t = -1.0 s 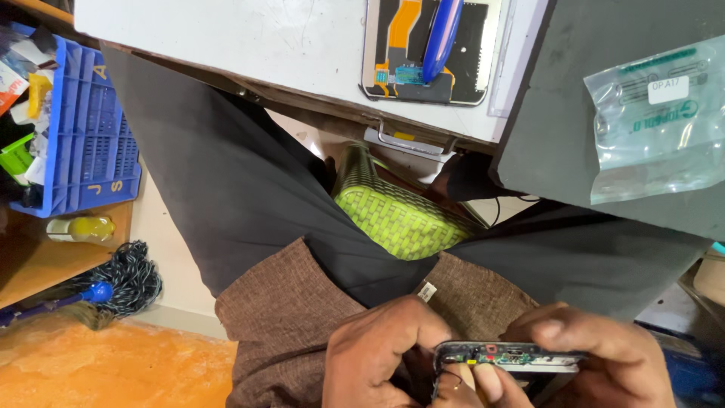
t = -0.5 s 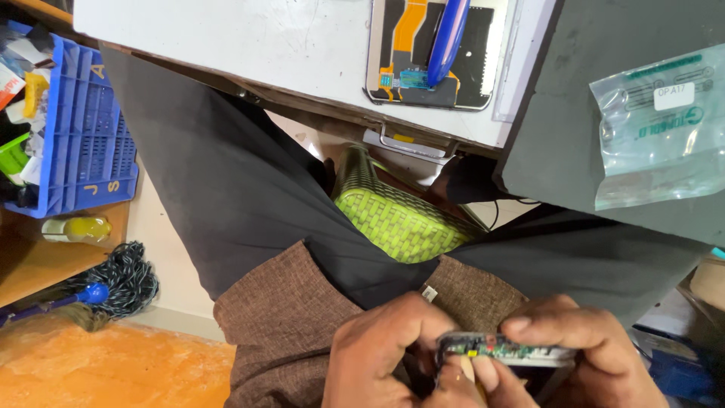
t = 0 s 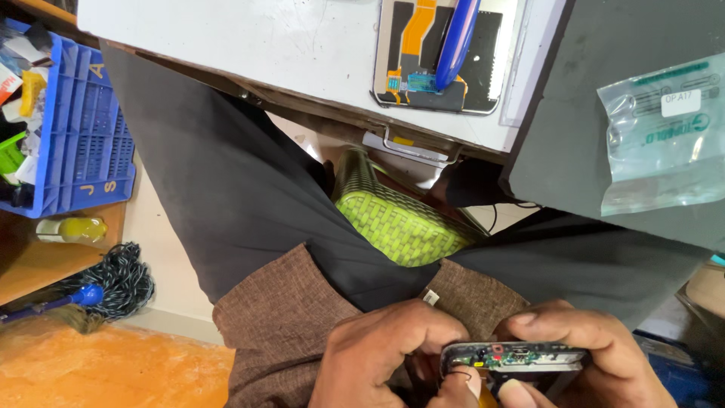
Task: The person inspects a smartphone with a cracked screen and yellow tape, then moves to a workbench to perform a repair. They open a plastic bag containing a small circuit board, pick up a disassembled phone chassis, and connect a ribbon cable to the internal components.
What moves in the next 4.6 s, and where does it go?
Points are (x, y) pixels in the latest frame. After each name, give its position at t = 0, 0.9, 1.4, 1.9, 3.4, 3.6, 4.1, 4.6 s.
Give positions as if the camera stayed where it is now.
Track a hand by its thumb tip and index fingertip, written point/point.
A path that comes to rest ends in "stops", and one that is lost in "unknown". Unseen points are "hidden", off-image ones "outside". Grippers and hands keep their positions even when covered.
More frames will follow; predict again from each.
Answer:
disassembled phone chassis: (512, 360) (507, 349) (512, 351) (511, 354) (473, 379) (501, 338) (668, 238) outside
left hand: (466, 365)/(451, 352) (457, 361)/(453, 340) (468, 360)/(452, 344) (474, 371)/(454, 344) (519, 302)/(509, 293) (537, 294)/(522, 284) (661, 119)/(615, 133) outside
right hand: (504, 376)/(523, 321) (484, 343)/(524, 318) (506, 363)/(529, 309) (496, 357)/(529, 318) (442, 366)/(462, 328) (499, 355)/(515, 293) outside outside

